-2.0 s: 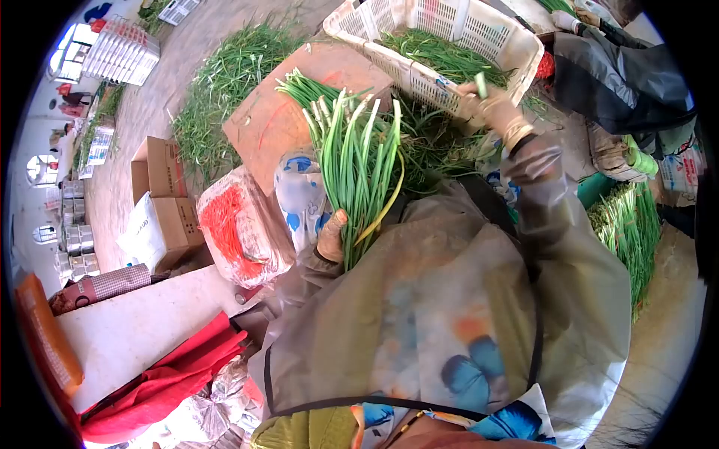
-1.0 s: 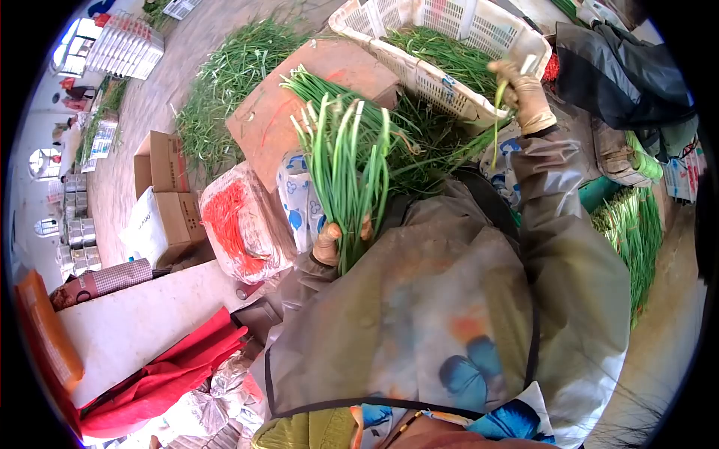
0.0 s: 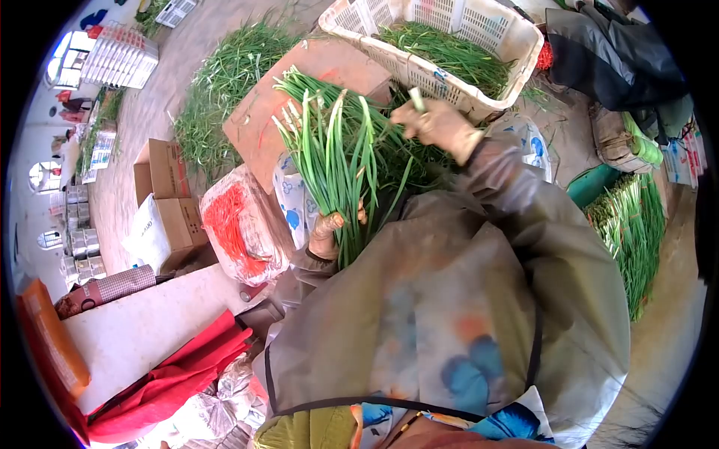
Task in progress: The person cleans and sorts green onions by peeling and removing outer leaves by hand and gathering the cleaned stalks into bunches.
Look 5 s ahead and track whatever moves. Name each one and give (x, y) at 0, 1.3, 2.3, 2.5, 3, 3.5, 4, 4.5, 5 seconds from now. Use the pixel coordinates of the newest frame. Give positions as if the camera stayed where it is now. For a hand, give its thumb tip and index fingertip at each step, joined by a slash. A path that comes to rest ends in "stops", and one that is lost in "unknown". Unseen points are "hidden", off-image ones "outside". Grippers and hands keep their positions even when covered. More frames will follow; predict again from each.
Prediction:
bunch of unpeeled green onions: (336, 174) (333, 129) (335, 150) (343, 152) (340, 158) (339, 163) (277, 192) (332, 141) (332, 152)
bunch of peeled green onions: (422, 116) (389, 143) (422, 134) (431, 132) (428, 143) (436, 144) (468, 93) (381, 168) (434, 135)
left hand: (340, 221)/(355, 200) (371, 170)/(357, 140) (349, 187)/(351, 156) (354, 194)/(360, 173) (352, 205)/(362, 179) (350, 214)/(357, 176) (299, 241)/(308, 189) (367, 178)/(354, 154) (360, 192)/(358, 163)
right hand: (395, 114)/(397, 119) (386, 154)/(379, 127) (385, 101)/(389, 107) (397, 102)/(395, 105) (391, 124)/(391, 129) (404, 105)/(398, 119) (472, 47)/(466, 49) (360, 163)/(362, 146) (426, 112)/(421, 106)

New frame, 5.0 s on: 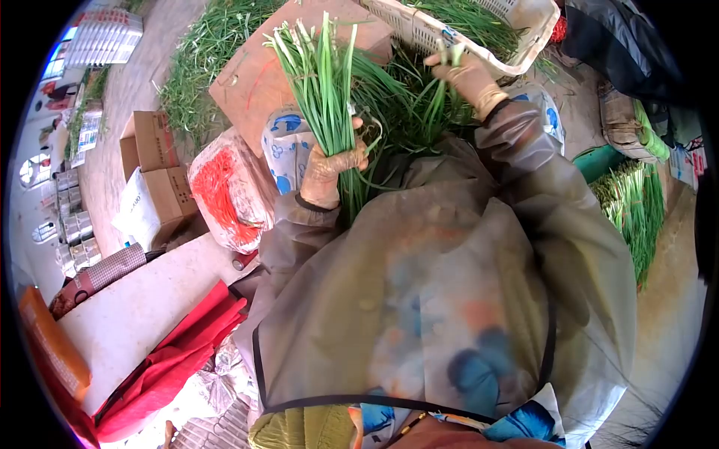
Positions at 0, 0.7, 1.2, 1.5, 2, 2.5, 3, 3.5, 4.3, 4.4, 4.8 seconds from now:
bunch of unpeeled green onions: (329, 110) (303, 141) (307, 124) (329, 128) (340, 121) (359, 125) (353, 133) (366, 126) (352, 132) (352, 130) (339, 136)
bunch of peeled green onions: (443, 95) (458, 88) (437, 94) (413, 109) (413, 109) (396, 113) (406, 116) (396, 118) (414, 128) (405, 131) (405, 137)
left hand: (361, 156)/(358, 123) (311, 157)/(335, 134) (318, 168)/(332, 122) (345, 168)/(353, 127) (352, 176)/(365, 136) (370, 147)/(370, 130) (358, 147)/(355, 135) (380, 161)/(382, 143) (362, 158)/(369, 142) (364, 150)/(365, 130) (350, 155)/(357, 139)
right hand: (436, 70)/(430, 63) (442, 32)/(435, 40) (410, 48)/(401, 51) (369, 92)/(368, 88) (370, 78)/(368, 77) (382, 115)/(382, 112) (394, 89)/(401, 76) (377, 110)/(381, 96) (373, 110)/(377, 108) (366, 125)/(369, 117) (370, 139)/(377, 131)

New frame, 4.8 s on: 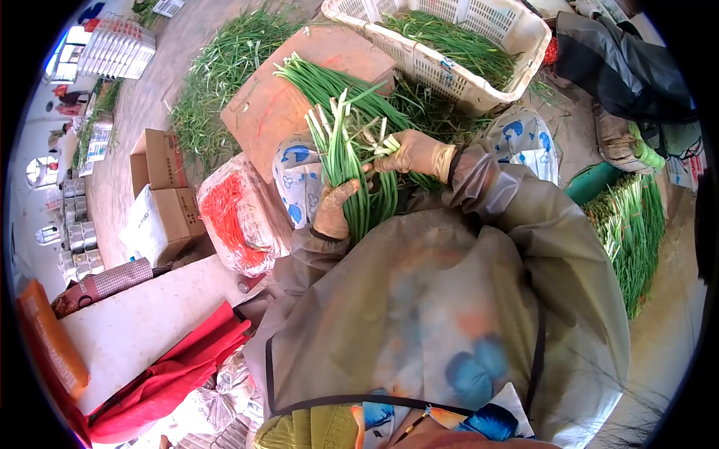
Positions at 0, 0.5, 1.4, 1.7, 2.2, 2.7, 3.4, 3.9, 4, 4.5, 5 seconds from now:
bunch of unpeeled green onions: (346, 165) (306, 184) (358, 160) (359, 143) (351, 155) (357, 158) (344, 163) (343, 166) (342, 165) (349, 159) (347, 155)
bunch of peeled green onions: (407, 166) (393, 168) (412, 161) (413, 157) (467, 113) (455, 114) (422, 161) (407, 177) (407, 176) (389, 163) (392, 163)
left hand: (356, 183)/(362, 168) (312, 183)/(320, 168) (375, 184)/(373, 166) (380, 167)/(370, 141) (366, 168)/(366, 156) (374, 175)/(371, 163) (358, 175)/(358, 164) (356, 173)/(360, 163) (354, 174)/(362, 168) (365, 176)/(363, 157) (363, 170)/(362, 161)
right hand: (375, 168)/(381, 160) (382, 158)/(389, 157) (385, 158)/(388, 158) (381, 142)/(381, 140) (448, 82)/(455, 74) (432, 65)/(444, 56) (400, 148)/(381, 142) (381, 162)/(369, 162) (381, 156)/(372, 158) (357, 143)/(359, 138) (366, 137)/(367, 137)

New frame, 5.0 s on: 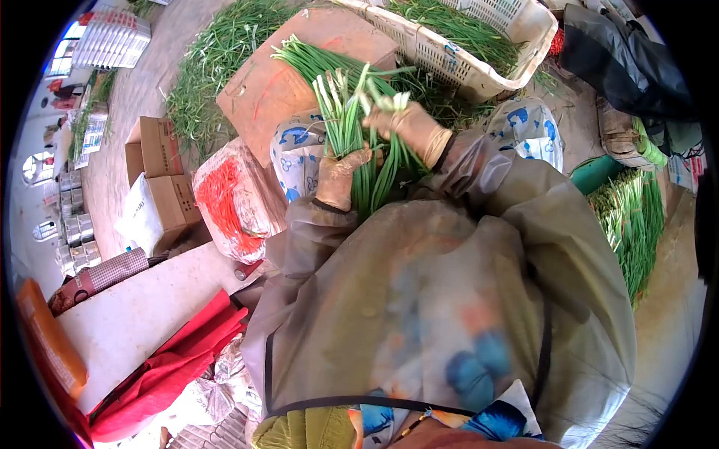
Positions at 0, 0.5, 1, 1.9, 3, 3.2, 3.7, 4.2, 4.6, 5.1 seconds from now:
bunch of unpeeled green onions: (348, 137) (322, 123) (317, 134) (347, 148) (318, 146) (303, 148) (344, 157) (349, 147) (333, 163) (357, 152)
bunch of peeled green onions: (395, 146) (383, 152) (442, 119) (424, 111) (420, 110) (461, 76) (394, 136) (399, 141) (417, 138) (423, 138)
left hand: (365, 153)/(364, 143) (340, 128)/(335, 117) (335, 142)/(332, 128) (364, 165)/(362, 146) (322, 163)/(336, 137) (318, 161)/(317, 132) (342, 160)/(366, 145) (357, 155)/(356, 137) (325, 158)/(334, 144) (364, 164)/(365, 146)
right hand: (368, 119)/(370, 119) (358, 147)/(355, 131) (416, 88)/(410, 89) (388, 86)/(396, 75) (402, 46)/(387, 49) (482, 3)/(471, 5) (352, 117)/(354, 111) (364, 125)/(368, 116) (386, 112)/(384, 113) (389, 114)/(392, 114)

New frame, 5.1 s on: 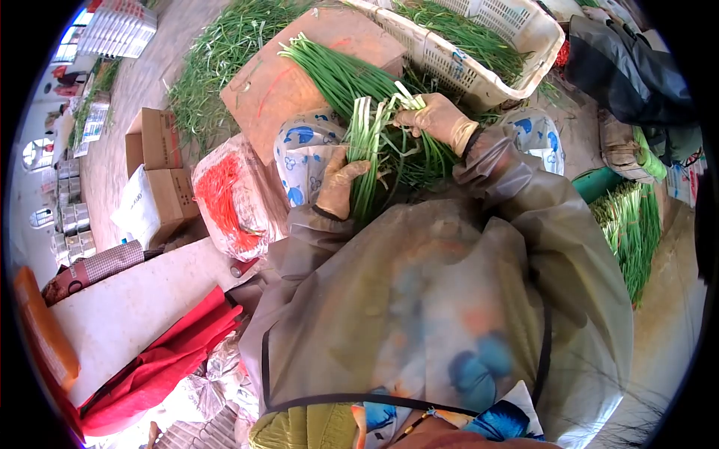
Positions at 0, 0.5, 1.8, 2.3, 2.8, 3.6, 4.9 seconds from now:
bunch of unpeeled green onions: (364, 154) (349, 160) (299, 152) (338, 85) (347, 110) (342, 109) (365, 125)
bunch of peeled green onions: (429, 144) (457, 124) (465, 90) (397, 137) (443, 113) (397, 153) (416, 135)
left hand: (370, 166)/(371, 148) (351, 171)/(354, 152) (322, 178)/(326, 158) (387, 114)/(366, 96) (371, 142)/(370, 128) (355, 122)/(361, 120) (392, 150)/(389, 126)
right hand: (397, 118)/(399, 118) (439, 65)/(433, 75) (459, 24)/(448, 28) (374, 116)/(373, 99) (431, 65)/(427, 71) (379, 130)/(378, 122) (386, 94)/(383, 98)

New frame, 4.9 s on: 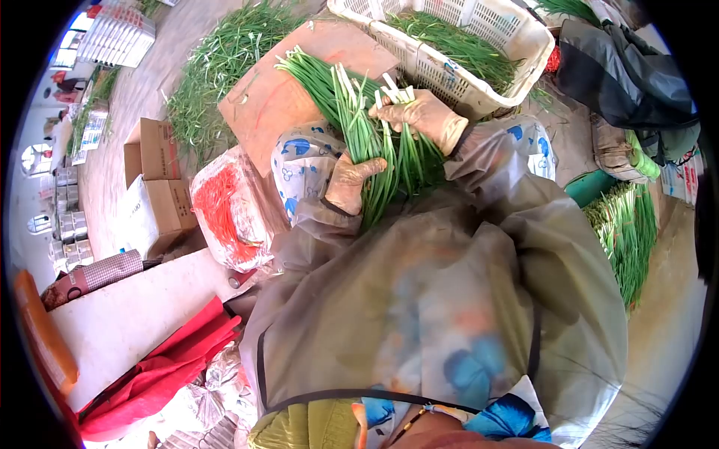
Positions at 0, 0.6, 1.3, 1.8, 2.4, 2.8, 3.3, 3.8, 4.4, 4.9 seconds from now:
bunch of unpeeled green onions: (359, 137) (352, 118) (297, 138) (343, 131) (350, 129) (319, 144) (366, 134) (341, 143) stops
bunch of peeled green onions: (409, 146) (399, 156) (428, 139) (440, 137) (417, 158) (427, 159) (405, 151) (399, 163) (427, 151) (417, 155)
left hand: (386, 161)/(383, 138) (380, 149)/(368, 126) (318, 140)/(316, 133) (346, 143)/(353, 127) (346, 142)/(363, 134) (315, 139)/(332, 131) (370, 146)/(376, 132) (349, 130)/(353, 132) (364, 151)/(356, 140) (363, 147)/(355, 137)
right hand: (379, 107)/(377, 110) (373, 128)/(378, 125) (424, 85)/(421, 88) (444, 77)/(434, 87) (390, 132)/(384, 130) (405, 125)/(407, 126) (376, 112)/(378, 113) (385, 144)/(385, 139) (409, 117)/(406, 112) (396, 108)/(393, 104)

